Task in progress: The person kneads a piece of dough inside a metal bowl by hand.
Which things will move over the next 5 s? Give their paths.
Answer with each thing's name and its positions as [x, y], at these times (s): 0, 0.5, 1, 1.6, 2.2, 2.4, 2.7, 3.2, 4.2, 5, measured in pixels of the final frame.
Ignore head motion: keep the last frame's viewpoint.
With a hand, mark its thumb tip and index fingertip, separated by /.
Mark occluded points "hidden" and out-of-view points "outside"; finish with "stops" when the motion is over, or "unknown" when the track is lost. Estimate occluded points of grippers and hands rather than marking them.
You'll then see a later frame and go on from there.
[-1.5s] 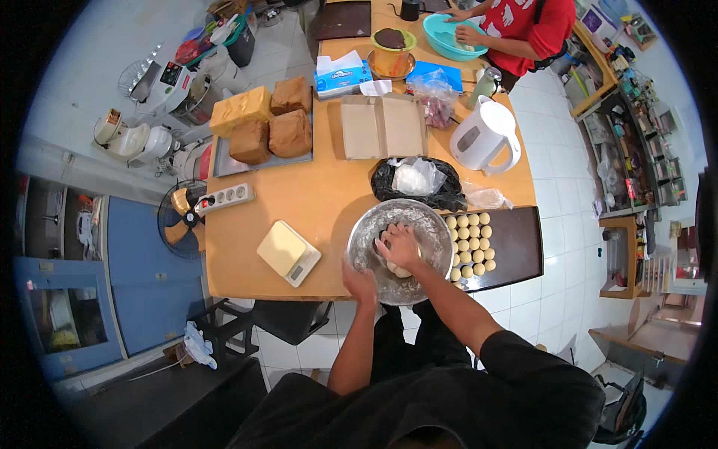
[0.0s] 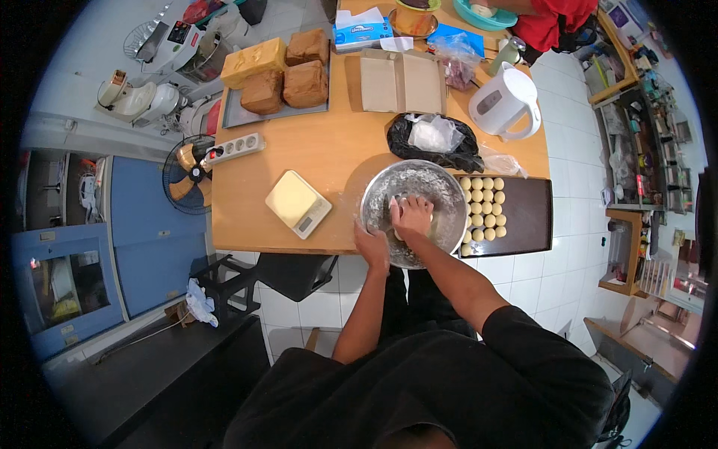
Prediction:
large lump of pale dough: [408, 227] [411, 221] [409, 217] [411, 238] [409, 228] [409, 229] [409, 228] [409, 224] [410, 218] [393, 225]
left hand: [371, 226]/[357, 216] [371, 229]/[357, 220] [374, 226]/[356, 211] [373, 224]/[361, 213] [377, 223]/[360, 210] [375, 222]/[356, 210] [376, 222]/[358, 208] [373, 222]/[361, 206] [377, 222]/[362, 211] [384, 245]/[370, 238]
right hand: [396, 204]/[404, 205] [394, 199]/[399, 204] [389, 208]/[396, 208] [403, 222]/[411, 223] [405, 207]/[409, 209] [407, 206]/[410, 209] [406, 206]/[410, 208] [401, 205]/[406, 205] [409, 209]/[422, 203] [381, 218]/[389, 218]

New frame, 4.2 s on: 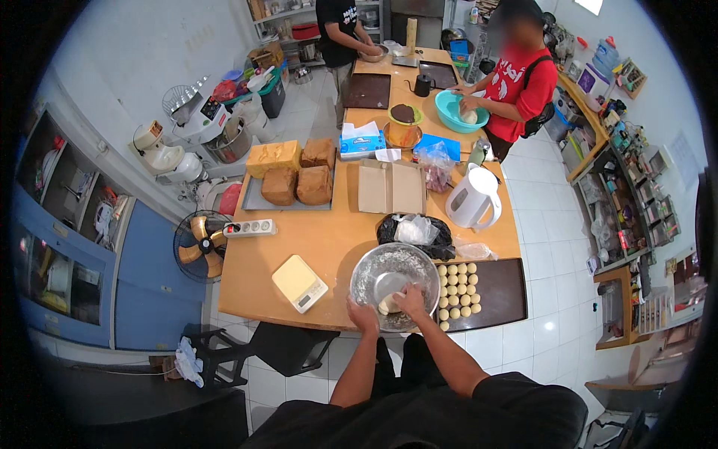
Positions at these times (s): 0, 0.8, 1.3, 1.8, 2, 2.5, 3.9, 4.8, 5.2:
large lump of pale dough: [394, 303] [378, 310] [393, 314] [393, 314] [391, 312] [391, 306] [389, 305] [387, 312] [387, 312]
left hand: [364, 305]/[352, 295] [370, 325]/[358, 320] [364, 320]/[352, 315] [365, 323]/[354, 317] [365, 323]/[353, 316] [364, 322]/[351, 314] [366, 315]/[350, 306] stops
right hand: [393, 295]/[404, 291] [367, 303]/[375, 304] [379, 311]/[384, 308] [379, 301]/[386, 303] [378, 299]/[386, 300] [380, 292]/[387, 292] [381, 295]/[385, 293] [384, 289]/[390, 294] [389, 288]/[392, 295]

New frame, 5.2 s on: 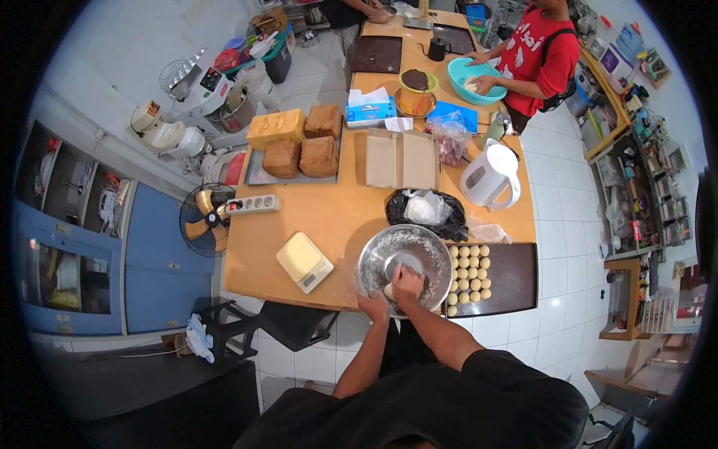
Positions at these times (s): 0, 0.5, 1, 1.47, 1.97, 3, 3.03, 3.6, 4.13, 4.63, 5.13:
large lump of pale dough: [396, 291] [398, 288] [400, 284] [399, 281] [401, 279] [407, 285] [407, 286] [403, 284] stops
right hand: [399, 266]/[401, 272] [400, 260]/[403, 266] [399, 258]/[401, 256] [401, 249]/[402, 252] [393, 255]/[396, 256] [403, 265]/[410, 267] [403, 264]/[411, 266] [407, 260]/[414, 262] [401, 253]/[406, 254] [391, 251]/[397, 258] [400, 271]/[414, 262]

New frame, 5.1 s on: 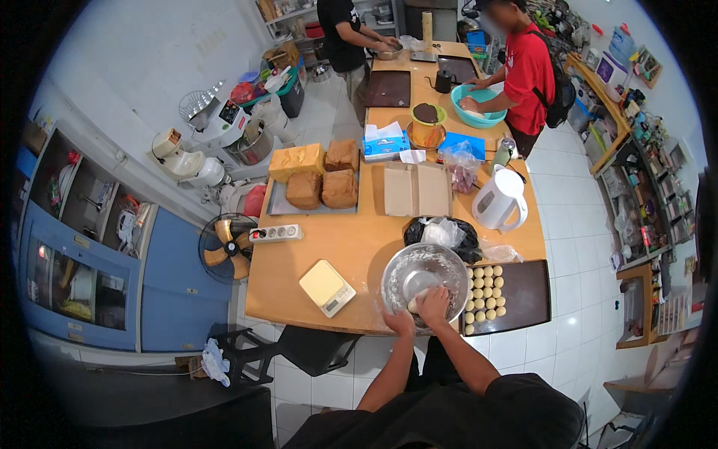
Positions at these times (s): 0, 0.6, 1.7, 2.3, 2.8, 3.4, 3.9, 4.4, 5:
large metal mixing bowl: [425, 286] [415, 299] [424, 297] [427, 299] [426, 301] [427, 299] [428, 293] stops
large lump of pale dough: [422, 302] [425, 310] [425, 309] [427, 313] [424, 311] [424, 306] [431, 309] [434, 315] [429, 318]
left hand: [395, 309]/[384, 303] [387, 323]/[382, 318] [396, 321]/[385, 315] [396, 320]/[383, 311] [393, 321]/[383, 315] [395, 320]/[383, 312] [396, 313]/[381, 304] [393, 314]/[378, 305] [397, 313]/[386, 306]
right hand: [419, 295]/[432, 287] [414, 296]/[420, 283] [415, 295]/[424, 304] [423, 291]/[424, 291] [417, 283]/[419, 287] [419, 272]/[420, 276] [416, 298]/[422, 285] [419, 304]/[427, 307] [418, 310]/[423, 310]

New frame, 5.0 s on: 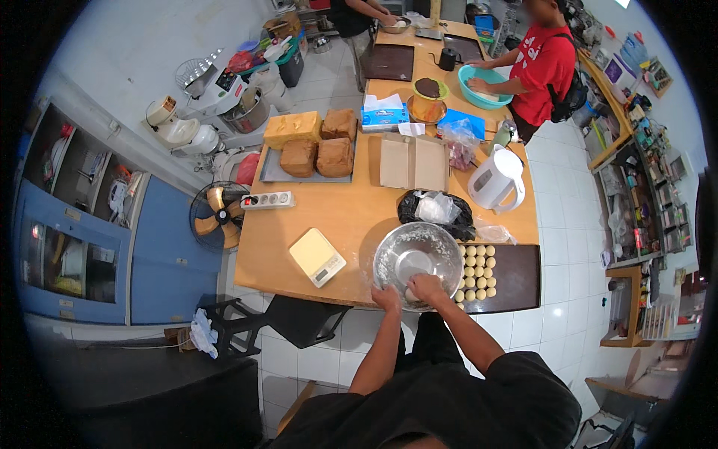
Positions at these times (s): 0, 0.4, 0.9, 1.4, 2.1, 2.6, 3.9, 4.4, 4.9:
large lump of pale dough: [418, 293] [417, 289] [415, 289] [415, 287] [414, 283] [413, 275] [421, 277] [413, 279] [411, 280]
left hand: [386, 286]/[375, 278] [386, 286]/[377, 279] [386, 284]/[377, 277] [387, 284]/[375, 278] [386, 284]/[378, 282] [381, 277]/[367, 274] [392, 273]/[385, 271] [389, 277]/[380, 275] [387, 281]/[379, 278]
right hand: [408, 284]/[413, 285] [404, 279]/[412, 277] [410, 266]/[415, 272] [411, 262]/[414, 266] [413, 256]/[414, 259] [406, 247]/[408, 253] [423, 262]/[428, 263] [408, 262]/[411, 265] [406, 257]/[410, 262]

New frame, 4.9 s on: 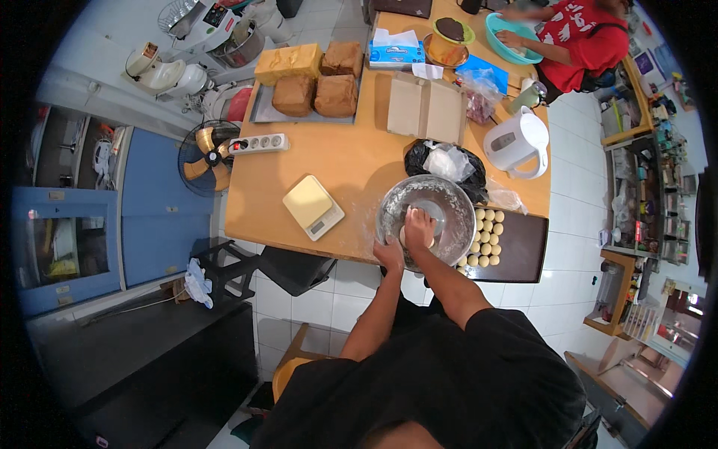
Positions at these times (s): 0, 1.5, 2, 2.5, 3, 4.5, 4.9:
large lump of pale dough: [413, 236] [418, 229] [416, 232] [427, 239] [417, 243] [442, 247] [437, 245]
left hand: [387, 235]/[379, 231] [393, 232]/[383, 231] [395, 226]/[386, 223] [395, 220]/[389, 218] [392, 229]/[384, 226] [398, 233]/[389, 229] [397, 235]/[388, 232]
right hand: [409, 211]/[413, 215] [412, 204]/[412, 188] [409, 211]/[410, 201] [422, 217]/[424, 224] [413, 223]/[421, 226] [435, 244]/[448, 240] [422, 239]/[430, 237]

